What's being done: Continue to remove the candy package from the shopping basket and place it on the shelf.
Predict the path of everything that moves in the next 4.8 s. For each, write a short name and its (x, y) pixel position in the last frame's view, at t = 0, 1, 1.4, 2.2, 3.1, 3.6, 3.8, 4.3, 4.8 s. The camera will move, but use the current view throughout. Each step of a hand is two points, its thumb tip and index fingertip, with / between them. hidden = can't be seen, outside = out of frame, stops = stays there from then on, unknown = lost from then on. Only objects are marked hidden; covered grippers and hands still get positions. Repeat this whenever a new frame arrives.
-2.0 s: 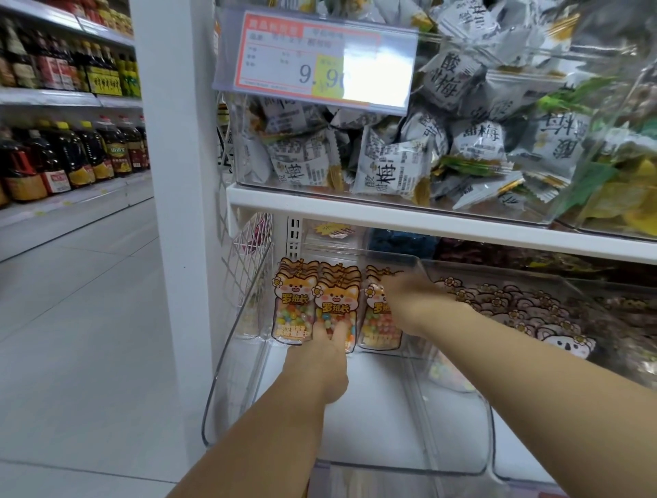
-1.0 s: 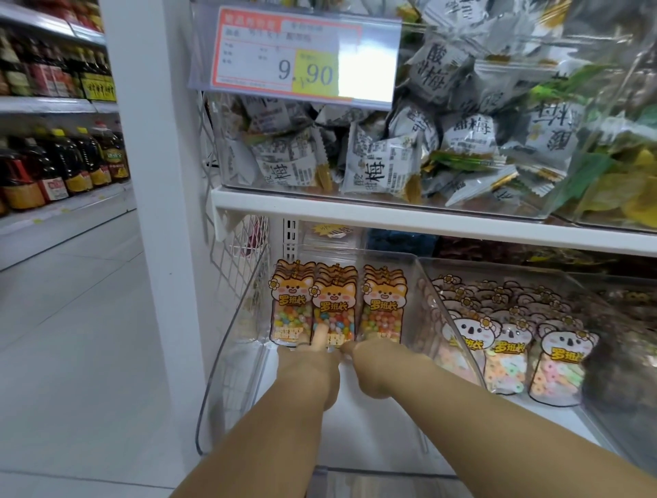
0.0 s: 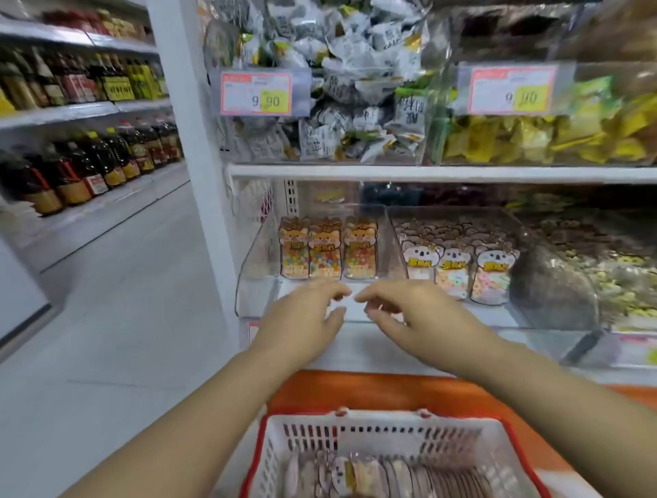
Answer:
white koala candy package: hidden hidden hidden (399, 465) (442, 258) (415, 302) (418, 302) (419, 278) (407, 283)
white koala candy package: hidden (363, 484) (384, 490) (420, 467) (462, 262) (422, 295) (424, 297) (471, 293) (454, 291)
left hand: (345, 308)/(353, 289) (353, 492)/(319, 459) (366, 477)/(364, 470) (442, 482)/(377, 422) (465, 283)/(439, 211) (402, 271)/(415, 264) (395, 267)/(407, 264) (413, 285)/(415, 289) (420, 320)/(425, 299)
right hand: (367, 313)/(352, 301) outside/(404, 479) outside/(397, 447) (411, 471)/(416, 466) (464, 275)/(479, 239) (422, 304)/(431, 281) (423, 311)/(440, 304) (500, 309)/(498, 302) (477, 297)/(478, 296)

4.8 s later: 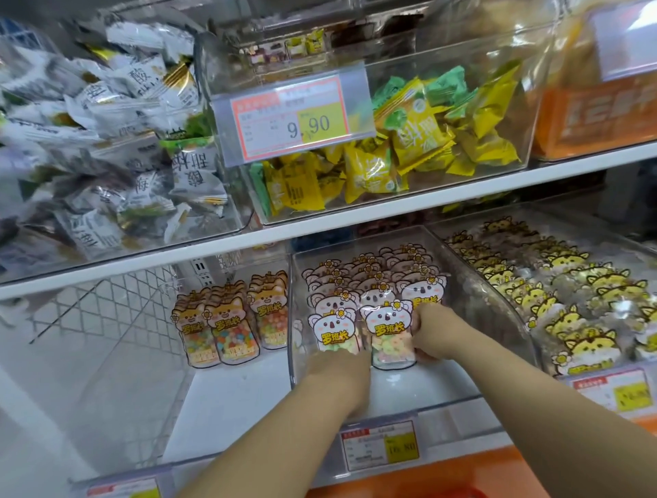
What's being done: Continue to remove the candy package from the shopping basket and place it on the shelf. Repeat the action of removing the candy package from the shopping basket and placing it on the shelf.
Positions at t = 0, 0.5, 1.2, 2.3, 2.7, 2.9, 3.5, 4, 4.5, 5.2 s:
left hand: (351, 389)/(358, 356) (348, 390)/(362, 354) (373, 379)/(364, 355) outside outside outside outside outside outside outside
right hand: (415, 339)/(414, 338) (402, 337)/(412, 336) (408, 337)/(398, 335) outside outside outside outside outside outside outside

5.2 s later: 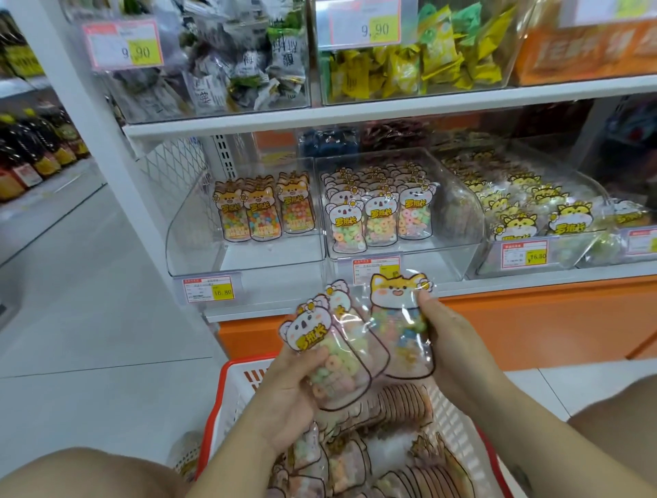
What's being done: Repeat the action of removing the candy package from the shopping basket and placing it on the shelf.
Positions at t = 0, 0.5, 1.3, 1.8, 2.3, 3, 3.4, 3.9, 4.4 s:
orange fox candy package: (401, 324) (375, 297) (283, 280) (275, 198) (244, 219) (242, 219) (242, 220) (233, 219) (233, 219)
white koala candy package: (326, 357) (274, 311) (252, 315) (177, 250) (165, 266) (173, 266) (176, 267) (190, 266) (326, 205)
white koala candy package: (354, 329) (309, 293) (241, 255) (201, 233) (185, 244) (190, 245) (193, 245) (223, 245) (378, 198)
left hand: (343, 356)/(338, 330) (282, 313)/(276, 294) (260, 307)/(263, 291) (184, 244)/(182, 228) (169, 256)/(165, 238) (175, 255)/(170, 239) (178, 256)/(172, 240) (196, 259)/(195, 240) (331, 200)/(327, 186)
right hand: (415, 297)/(389, 305) (388, 272)/(378, 283) (256, 287)/(270, 225) (274, 192)/(278, 179) (253, 216)/(258, 213) (252, 230)/(261, 228) (254, 234)/(261, 222) (228, 206)/(225, 210) (382, 194)/(388, 177)

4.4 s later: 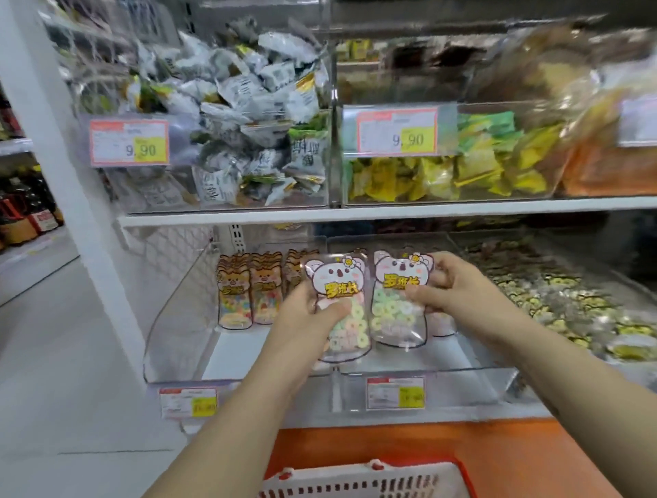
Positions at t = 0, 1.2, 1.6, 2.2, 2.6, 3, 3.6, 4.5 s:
white koala candy package: (341, 308) (414, 302) (393, 318) (397, 322) (396, 320) (398, 317) (406, 316) (404, 318)
white koala candy package: (400, 299) (444, 305) (452, 319) (434, 311) (434, 320) (432, 308) (442, 304) (442, 312)
left hand: (347, 303)/(343, 285) (420, 310)/(417, 291) (390, 352)/(398, 351) (398, 356)/(402, 348) (412, 360)/(410, 344) (409, 344)/(410, 333) (415, 340)/(416, 323) outside
right hand: (405, 296)/(412, 275) (429, 295)/(419, 263) (470, 287)/(453, 283) (459, 284)/(438, 278) (448, 290)/(434, 274) (446, 319)/(430, 308) (447, 334)/(434, 324) outside

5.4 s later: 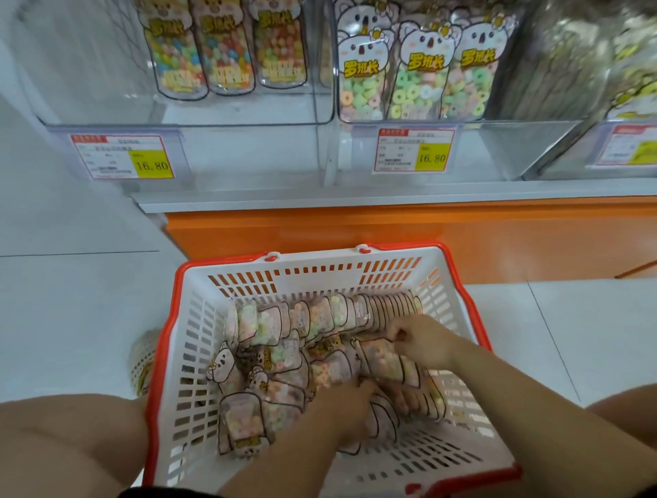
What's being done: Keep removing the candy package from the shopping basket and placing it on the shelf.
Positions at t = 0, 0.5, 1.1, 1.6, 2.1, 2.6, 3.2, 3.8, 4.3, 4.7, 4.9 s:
bunch of orange fox candy packages: (386, 360) (376, 286) (375, 299) (367, 310) (372, 308) (351, 225) (188, 2) (284, 59) (282, 53) (285, 48) (286, 50)
left hand: (369, 424)/(373, 387) (349, 288)/(354, 293) (349, 291)/(358, 253) (354, 300)/(353, 273) (328, 265)/(396, 290) (371, 234)/(353, 211) (190, 76)/(160, 18) (170, 101)/(171, 61) (169, 97)/(172, 61) stops
right hand: (398, 350)/(396, 352) (397, 289)/(410, 294) (425, 319)/(415, 318) (406, 292)/(387, 292) (364, 331)/(361, 324) (359, 230)/(344, 201) (176, 20)/outside (290, 31)/(287, 27) (285, 103)/(255, 83) (285, 114)/(249, 64) (287, 121)/(256, 70)

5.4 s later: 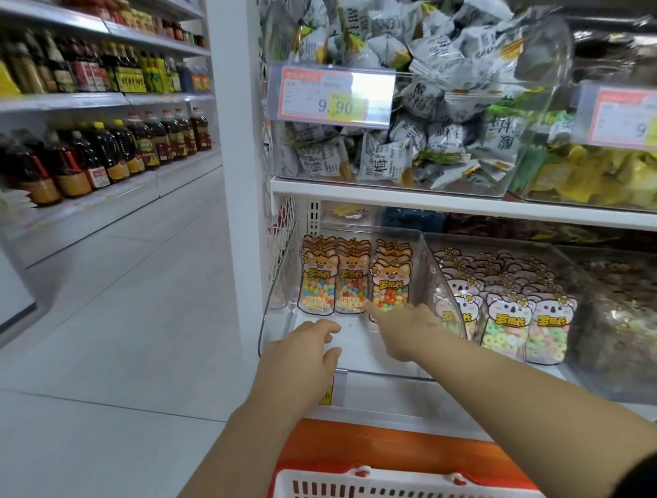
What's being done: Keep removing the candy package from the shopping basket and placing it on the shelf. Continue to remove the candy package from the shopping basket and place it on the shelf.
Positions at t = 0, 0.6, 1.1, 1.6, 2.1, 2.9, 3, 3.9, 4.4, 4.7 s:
bunch of white koala candy packages: (0, 0) (0, 0) (0, 0) outside outside outside outside (560, 444) (551, 323) (522, 320)
left hand: (337, 341)/(341, 316) outside/(451, 493) outside outside outside (445, 487)/outside (451, 484)/outside (543, 442)/(507, 363) (522, 279)/(526, 271) (494, 305)/(494, 286)
right hand: (394, 334)/(364, 299) outside outside outside outside outside outside outside/(573, 381) (544, 350)/(562, 304) (519, 346)/(531, 309)

